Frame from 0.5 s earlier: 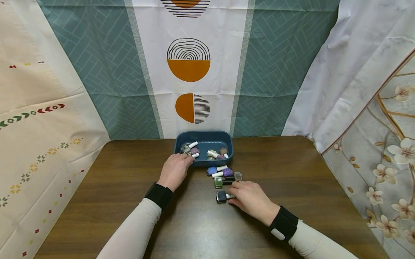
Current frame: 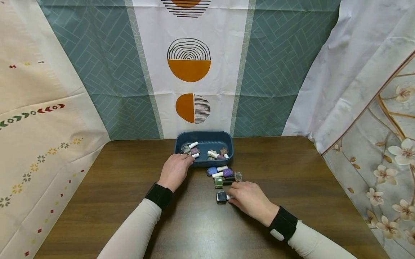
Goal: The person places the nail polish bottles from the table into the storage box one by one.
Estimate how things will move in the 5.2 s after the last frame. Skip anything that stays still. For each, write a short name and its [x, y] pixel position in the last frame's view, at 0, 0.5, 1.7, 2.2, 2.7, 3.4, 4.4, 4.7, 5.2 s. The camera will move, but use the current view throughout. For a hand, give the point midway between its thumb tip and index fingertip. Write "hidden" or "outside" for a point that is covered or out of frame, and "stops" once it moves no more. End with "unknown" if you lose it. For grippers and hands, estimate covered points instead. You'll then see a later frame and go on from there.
black nail polish bottle with white cap: [224, 197] [224, 197] [224, 187] [224, 174] [222, 156] [219, 146] [217, 147] stops
right hand: [226, 199] [227, 199] [228, 190] [228, 176] [226, 159] [223, 150] [220, 150] [220, 152] [220, 154]

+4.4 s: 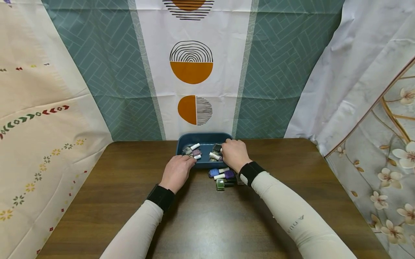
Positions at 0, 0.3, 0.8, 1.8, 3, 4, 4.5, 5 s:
right hand: [222, 152] [222, 153] [222, 156] [220, 156] [225, 165] [232, 180] stops

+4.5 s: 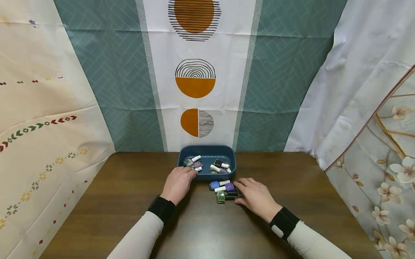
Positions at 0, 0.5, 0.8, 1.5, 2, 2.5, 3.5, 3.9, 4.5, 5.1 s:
green nail polish bottle with black cap: [222, 197] [222, 197] [222, 197] [222, 198] [222, 198] [223, 200] [221, 200] [221, 199] [220, 192] [219, 176]
right hand: [233, 193] [231, 192] [230, 192] [228, 197] [228, 199] [229, 201] [227, 200] [227, 199] [227, 192] [227, 177]

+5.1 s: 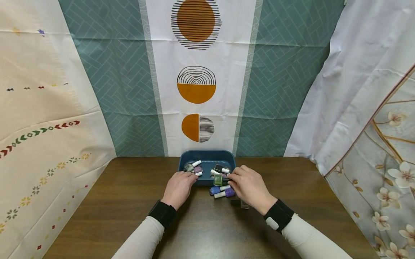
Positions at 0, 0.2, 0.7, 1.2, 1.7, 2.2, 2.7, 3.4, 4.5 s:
green nail polish bottle with black cap: [220, 180] [219, 173] [217, 168] [217, 169] [217, 172] [216, 174] stops
right hand: [227, 181] [226, 176] [223, 171] [222, 171] [223, 174] [222, 174] [222, 173] [227, 181] [234, 200]

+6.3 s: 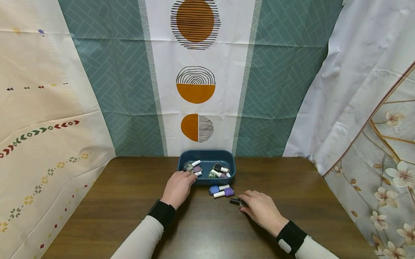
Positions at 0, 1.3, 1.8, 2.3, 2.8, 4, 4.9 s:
gray-brown nail polish bottle with black cap: [241, 203] [234, 187] [231, 179] [227, 170] [225, 164] stops
right hand: [238, 204] [232, 189] [229, 180] [224, 171] [221, 165] [217, 164] [220, 166]

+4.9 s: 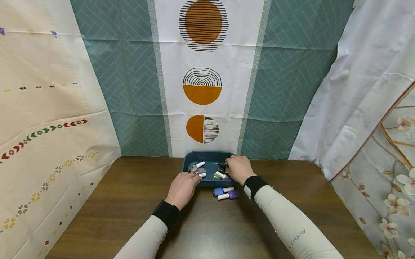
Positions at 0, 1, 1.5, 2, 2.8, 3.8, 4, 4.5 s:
right hand: [225, 168] [224, 169] [223, 168] [223, 170] [224, 178] [227, 193] [228, 195] [228, 197]

